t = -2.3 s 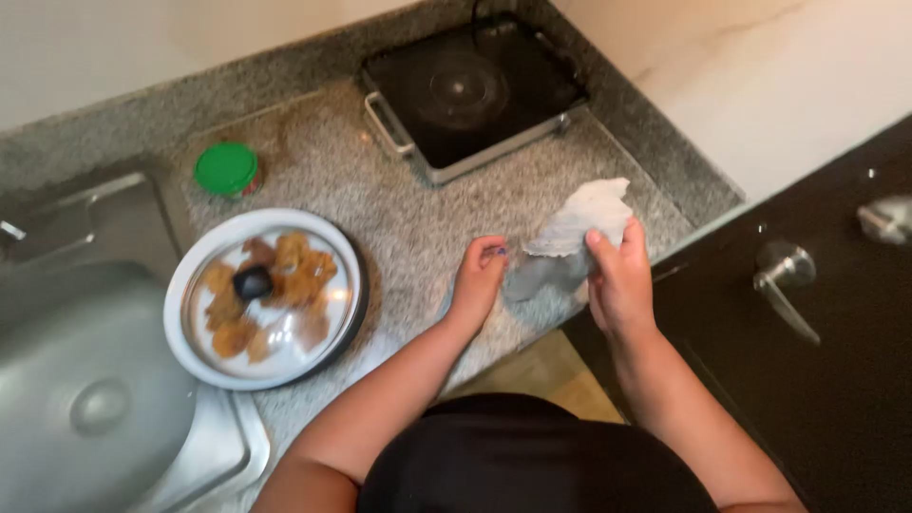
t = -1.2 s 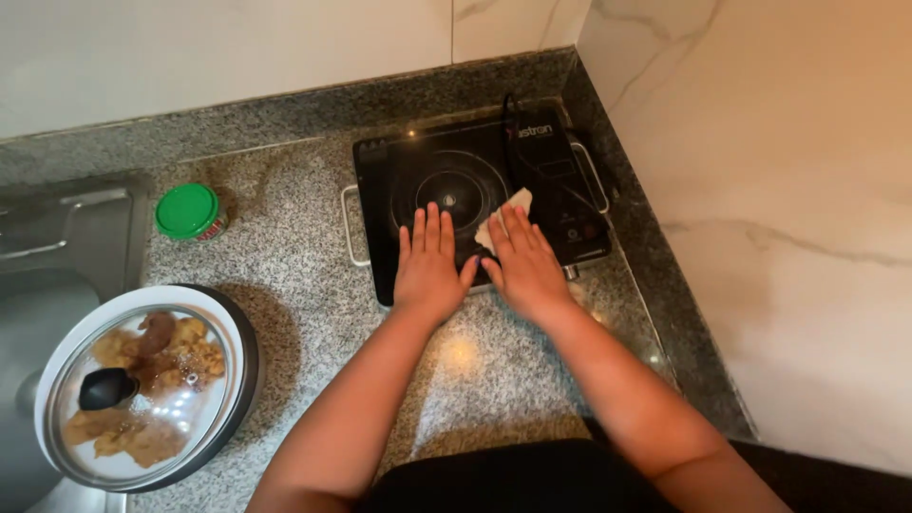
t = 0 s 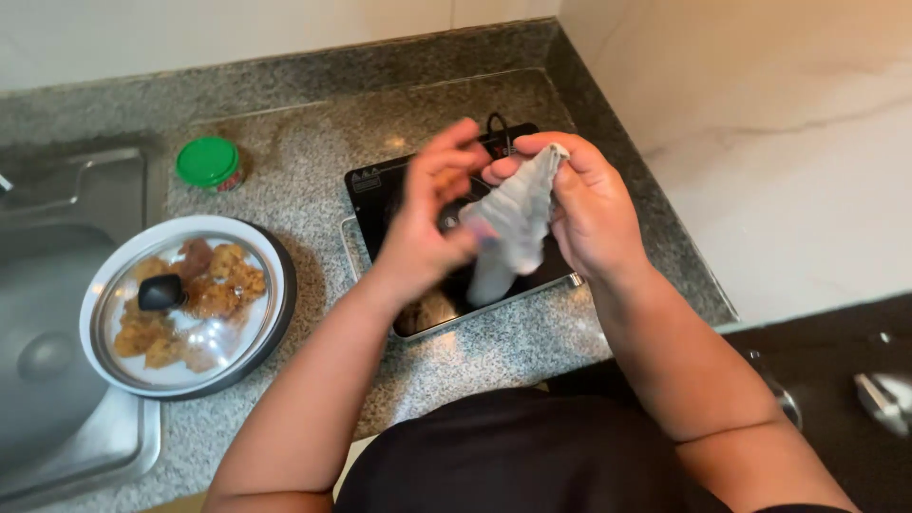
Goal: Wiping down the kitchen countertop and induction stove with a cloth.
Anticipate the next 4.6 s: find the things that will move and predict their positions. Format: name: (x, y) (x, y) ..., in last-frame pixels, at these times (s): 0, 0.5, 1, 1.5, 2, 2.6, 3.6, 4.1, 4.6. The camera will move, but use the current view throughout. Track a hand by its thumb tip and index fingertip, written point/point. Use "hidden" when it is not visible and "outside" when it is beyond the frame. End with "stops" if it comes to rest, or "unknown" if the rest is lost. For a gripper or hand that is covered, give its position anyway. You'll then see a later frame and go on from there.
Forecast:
white cleaning cloth: (513, 221) (492, 231) (477, 263) (484, 241) (508, 198) (414, 185) (504, 253) (552, 243) (537, 229)
black induction stove: (456, 235) (456, 235) (456, 235) (456, 235) (456, 235) (456, 235) (456, 235) (491, 202) (468, 201)
left hand: (474, 201)/(458, 154) (471, 209)/(478, 185) (468, 336)/(483, 315) (442, 217)/(416, 178) (444, 225)/(420, 190) (472, 256)/(448, 210) (467, 258)/(444, 213) (397, 239)/(380, 210) (404, 274)/(377, 245)
right hand: (564, 163)/(528, 145) (546, 137)/(530, 125) (537, 263)/(523, 260) (443, 262)/(440, 213) (470, 230)/(476, 180) (389, 224)/(369, 187) (458, 282)/(456, 230) (523, 272)/(519, 230) (512, 251)/(504, 222)

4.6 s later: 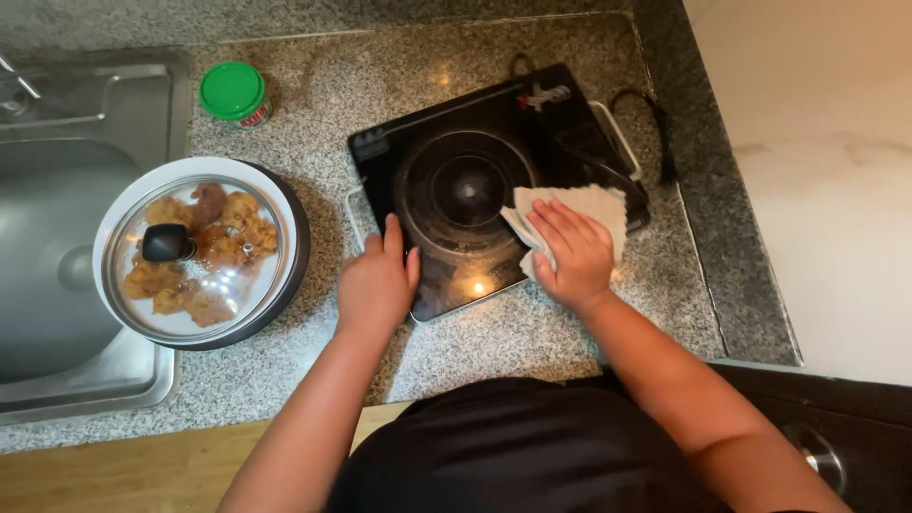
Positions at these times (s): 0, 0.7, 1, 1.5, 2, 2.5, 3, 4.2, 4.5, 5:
white cleaning cloth: (570, 225) (511, 119) (495, 105) (568, 211) (622, 236) (600, 191) (561, 109) (558, 39) (596, 41) (592, 82)
black induction stove: (493, 188) (417, 157) (407, 144) (401, 121) stops
black power cord: (587, 157) (587, 157) (587, 157) (587, 157) (587, 157) (533, 31) (479, 64) (425, 157) stops
left hand: (416, 252)/(392, 216) (415, 279)/(395, 247) (407, 268)/(388, 236) (551, 248)/(532, 186) (608, 236)/(610, 202) (558, 116)/(555, 106) (527, 45)/(532, 25) (529, 98)/(525, 46) (522, 104)/(520, 53) (508, 107)/(509, 59)
right hand: (537, 246)/(534, 211) (513, 133)/(503, 115) (496, 115)/(487, 100) (640, 169)/(572, 163) (595, 238)/(606, 216) (558, 198)/(586, 159) (535, 117)/(541, 83) (521, 48)/(542, 9) (572, 34)/(593, 4) (564, 79)/(587, 48)

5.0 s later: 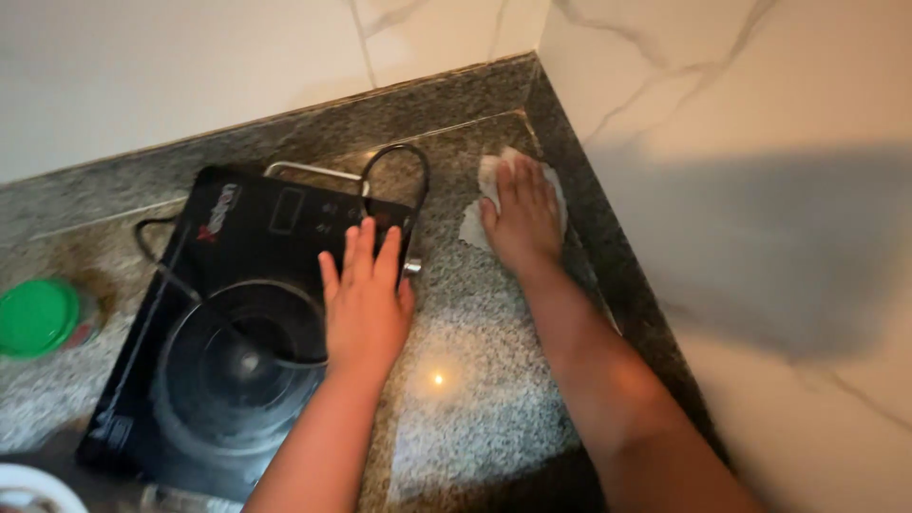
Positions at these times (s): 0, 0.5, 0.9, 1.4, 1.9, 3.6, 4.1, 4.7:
white cleaning cloth: (513, 200) (532, 259) (487, 356) (492, 392) (500, 367) hidden (515, 184) (518, 276)
left hand: (403, 282)/(392, 229) (385, 276)/(368, 236) (382, 309)/(353, 261) (559, 453)/(555, 394) (536, 411)/(498, 350) (536, 212)/(513, 206) (549, 206)/(526, 178) (556, 312)/(523, 267)
right hand: (479, 202)/(499, 162) (501, 264)/(523, 221) (449, 369)/(450, 312) (475, 409)/(478, 358) (493, 397)/(499, 340) unknown

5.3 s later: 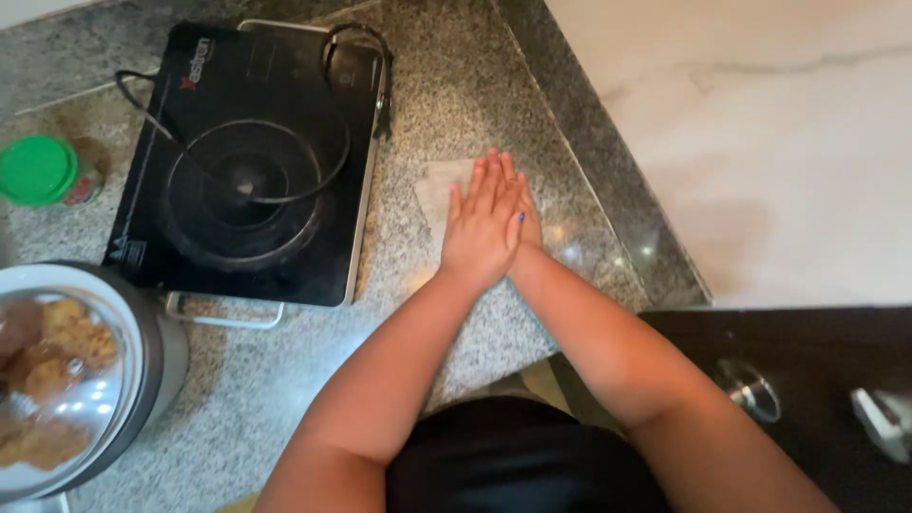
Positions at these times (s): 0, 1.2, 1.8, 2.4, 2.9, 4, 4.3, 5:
white cleaning cloth: (463, 200) (522, 228) (483, 275) (441, 292) (481, 227) (400, 220) (380, 199) (289, 176)
black induction stove: (249, 164) (249, 164) (249, 164) (253, 165) (312, 183) (333, 173) stops
left hand: (515, 217)/(511, 174) (556, 244)/(536, 194) (509, 300)/(502, 247) (312, 306)/(293, 302) (444, 329)/(429, 295) (276, 143)/(253, 122) (282, 205)/(235, 167) (286, 226)/(226, 185)
right hand: (473, 210)/(483, 163) (527, 240)/(536, 192) (492, 278)/(503, 231) (410, 322)/(410, 289) (515, 189)/(489, 175) (438, 166)/(420, 133) (363, 239)/(345, 175) (270, 217)/(247, 179)

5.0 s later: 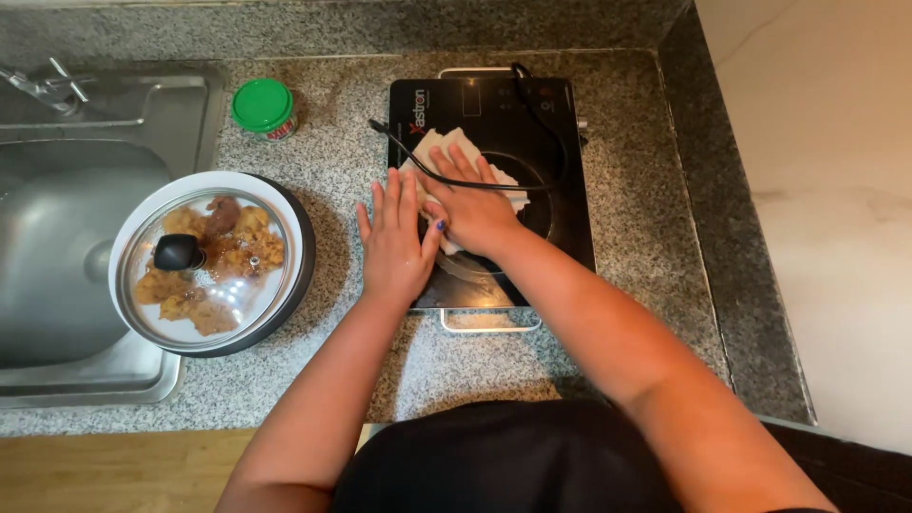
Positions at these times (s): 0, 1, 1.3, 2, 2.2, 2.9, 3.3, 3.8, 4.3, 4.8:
white cleaning cloth: (456, 182) (465, 265) (521, 248) (506, 242) (487, 259) (608, 260) (557, 276) (538, 275) (531, 325) (542, 322)
black induction stove: (487, 192) (487, 192) (497, 196) (516, 193) (521, 180) (568, 217) (571, 233) (565, 241) (538, 266) (548, 267)
black power cord: (539, 185) (539, 185) (539, 185) (539, 185) (539, 185) (539, 185) (539, 185) (539, 185) (539, 185) (557, 187)
left hand: (439, 223)/(408, 174) (403, 215)/(396, 189) (402, 217)/(400, 198) (443, 159)/(438, 140) (469, 111)/(449, 85) (478, 195)/(456, 161) (474, 241)/(455, 206) (506, 215)/(503, 169) (457, 203)/(452, 167) (462, 193)/(446, 166)
right hand: (426, 210)/(418, 173) (436, 299)/(422, 251) (496, 268)/(492, 221) (474, 271)/(483, 218) (451, 290)/(464, 229) (583, 279)/(584, 243) (518, 296)/(547, 256) (489, 320)/(521, 274) (546, 343)/(533, 331) (562, 337)/(551, 323)

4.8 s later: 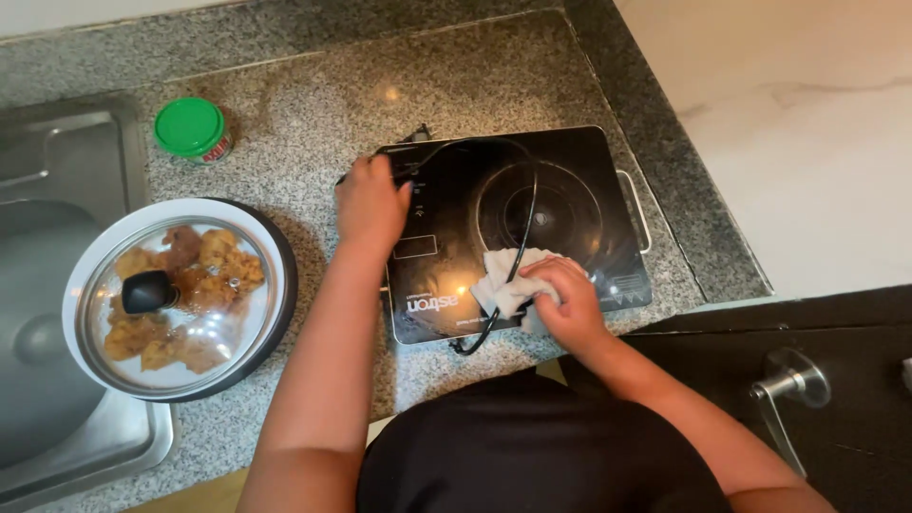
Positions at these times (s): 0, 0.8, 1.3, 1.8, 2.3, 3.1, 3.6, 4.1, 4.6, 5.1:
white cleaning cloth: (519, 285) (529, 286) (531, 287) (540, 282) (632, 166) (606, 220) (608, 268) (653, 189) (617, 146) (612, 135)
black induction stove: (510, 231) (510, 231) (510, 231) (512, 233) (497, 173) (517, 186) (517, 186) (546, 131) (537, 83) (529, 75)
black power cord: (506, 145) (552, 164) (506, 191) (523, 175) stops
left hand: (407, 185)/(384, 162) (471, 135)/(463, 107) (401, 252)/(395, 227) (427, 284)/(411, 240) (471, 269)/(449, 231) (446, 281)/(396, 236) (487, 304)/(460, 232) (518, 273)/(538, 234) (514, 227)/(532, 190) (512, 215)/(527, 178)
right hand: (540, 294)/(527, 284) (540, 304)/(530, 289) (543, 303)/(532, 288) (545, 310)/(536, 291) (643, 188)/(646, 174) (612, 253)/(609, 226) (618, 298)/(626, 269) (643, 211)/(644, 192) (594, 183)/(591, 160) (591, 174)/(585, 150)

